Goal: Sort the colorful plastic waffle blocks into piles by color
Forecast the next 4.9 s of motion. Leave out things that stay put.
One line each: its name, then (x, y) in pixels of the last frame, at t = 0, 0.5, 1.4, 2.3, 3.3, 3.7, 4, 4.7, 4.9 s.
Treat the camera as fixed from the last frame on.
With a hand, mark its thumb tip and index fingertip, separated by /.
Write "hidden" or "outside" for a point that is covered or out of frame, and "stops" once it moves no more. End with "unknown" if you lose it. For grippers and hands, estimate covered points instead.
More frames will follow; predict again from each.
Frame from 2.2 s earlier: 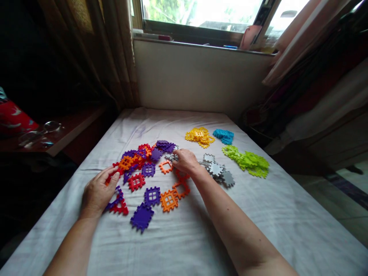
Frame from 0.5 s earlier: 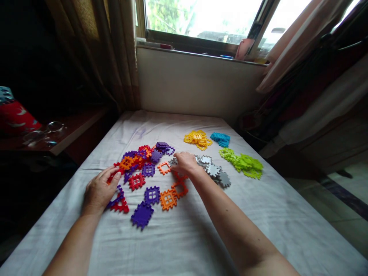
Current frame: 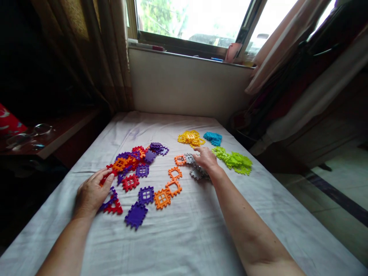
small gray waffle block: (189, 159) hidden hidden (179, 162) (185, 160) stops
orange square frame block: (181, 160) (179, 161) (168, 158) (130, 195) (130, 195) (130, 195) (130, 195) (124, 177) (124, 180)
orange four-pane window block: (162, 199) (162, 199) (162, 199) (162, 199) (162, 199) (162, 199) (149, 183) (158, 201) (158, 201)
orange open frame block: (175, 173) (175, 173) (175, 173) (175, 173) (175, 173) (175, 173) (163, 165) stops
solid purple square block: (136, 215) (136, 215) (136, 215) (136, 215) (136, 215) (136, 215) (136, 215) (128, 190) (127, 191)
left hand: (110, 175)/(111, 173) (111, 175)/(112, 172) (111, 175)/(112, 172) (111, 175)/(113, 172) (112, 175)/(113, 172) (113, 174)/(114, 170) (114, 173)/(115, 169) (135, 188)/(126, 171) (135, 186)/(129, 172)
right hand: (193, 154)/(193, 150) (182, 165)/(179, 159) (174, 157)/(171, 158) (181, 164)/(179, 163) (200, 170)/(206, 159) (167, 209)/(167, 179) (140, 192)/(145, 170) (143, 162)/(144, 150) (147, 181)/(146, 169)

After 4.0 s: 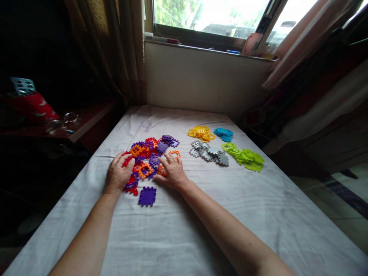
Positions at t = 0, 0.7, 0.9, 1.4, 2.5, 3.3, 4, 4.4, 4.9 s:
orange square frame block: (145, 171) (141, 162) (140, 165) (144, 167) hidden hidden hidden hidden hidden
orange four-pane window block: (162, 171) (169, 187) stops
solid purple square block: (147, 196) (143, 175) (142, 176) (143, 179) hidden hidden hidden (150, 181) (148, 180)
purple four-pane window block: (159, 181) (159, 181) (159, 181) (159, 181) (159, 181) (155, 175) (173, 185) (194, 173) (198, 175)
purple open frame block: (131, 181) hidden hidden hidden hidden (194, 175) (196, 174) hidden hidden
solid purple waffle block: (162, 147) (160, 151) (160, 152) (162, 163) stops
left hand: (131, 160)/(131, 156) (149, 175)/(141, 159) (148, 173)/(143, 160) (136, 165)/(128, 157) (145, 184)/(138, 170) (150, 181)/(150, 175) (165, 190)/(168, 187) (155, 186)/(154, 175) (144, 186)/(142, 177)
right hand: (153, 179)/(157, 159) (156, 152)/(157, 142) (160, 169)/(158, 159) (181, 178)/(177, 174) (186, 180)/(181, 176) (201, 171)/(198, 170) (182, 182)/(181, 175) (198, 172)/(196, 167) (205, 171)/(203, 169)

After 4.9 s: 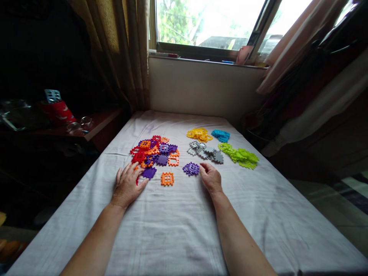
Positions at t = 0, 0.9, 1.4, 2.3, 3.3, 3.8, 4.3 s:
orange four-pane window block: (167, 179) (167, 179) (167, 178) (137, 183) stops
solid purple square block: (149, 173) (168, 176) (186, 169) hidden hidden (185, 170) (185, 170)
solid purple waffle block: (162, 159) (162, 159) (162, 159) (171, 157) (202, 170) (202, 170) hidden
left hand: (145, 178)/(143, 171) (166, 184)/(165, 169) (166, 189)/(168, 181) (141, 171)/(142, 170) (142, 172)/(143, 170) (142, 171)/(145, 169) (151, 170)/(151, 162)
right hand: (200, 166)/(199, 165) (176, 175)/(174, 170) (192, 166)/(191, 163) (175, 157)/(173, 158) (167, 164)/(164, 161) (151, 165)/(150, 164) (201, 163)/(202, 164)

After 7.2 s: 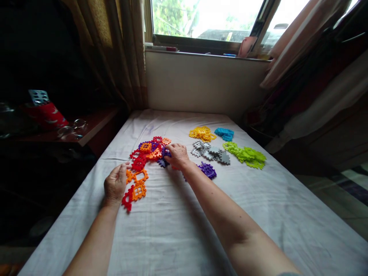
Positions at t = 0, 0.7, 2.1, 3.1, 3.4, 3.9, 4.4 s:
right hand: (165, 157)/(165, 149) (201, 172)/(205, 165) (210, 165)/(214, 167) (192, 154)/(194, 148) (198, 183)/(198, 171) (178, 172)/(178, 169) (169, 170)/(172, 164)

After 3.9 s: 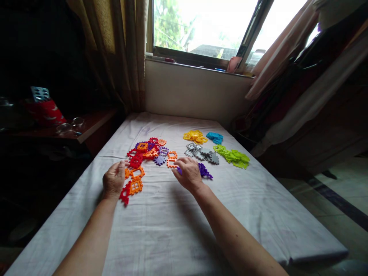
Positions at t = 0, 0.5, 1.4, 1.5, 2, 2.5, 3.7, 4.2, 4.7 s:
purple window waffle block: (164, 152) (164, 152) (164, 152) (164, 151) (182, 153) (192, 170) hidden hidden hidden
purple open frame block: hidden hidden hidden hidden hidden hidden (150, 144) (171, 147) (194, 172)
right hand: (173, 170)/(173, 167) (164, 168)/(167, 163) (174, 158)/(174, 154) (166, 156)/(167, 148) (182, 158)/(184, 152) (194, 162)/(196, 159) (150, 149)/(151, 146) (173, 146)/(169, 144) (190, 155)/(186, 156)

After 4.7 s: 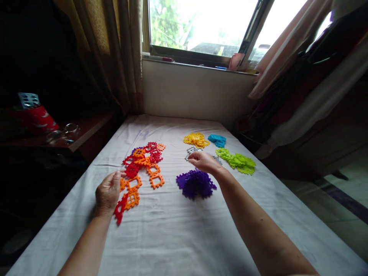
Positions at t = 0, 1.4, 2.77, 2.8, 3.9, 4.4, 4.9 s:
purple waffle block: (137, 150) (144, 152) hidden hidden hidden hidden hidden
pile of purple waffle blocks: (196, 184) (196, 184) (176, 173) (175, 172) (166, 137) (169, 138) (169, 138)
left hand: (119, 173)/(124, 175) (116, 172)/(123, 174) (159, 156)/(159, 149) (158, 156)/(158, 149) (146, 164)/(147, 158) (147, 156)/(150, 155) (123, 167)/(123, 164)
right hand: (191, 162)/(187, 162) (145, 157)/(145, 149) (170, 185)/(177, 164) (169, 184)/(176, 164) (160, 139)/(169, 132) (162, 149)/(163, 142) (158, 177)/(157, 169)

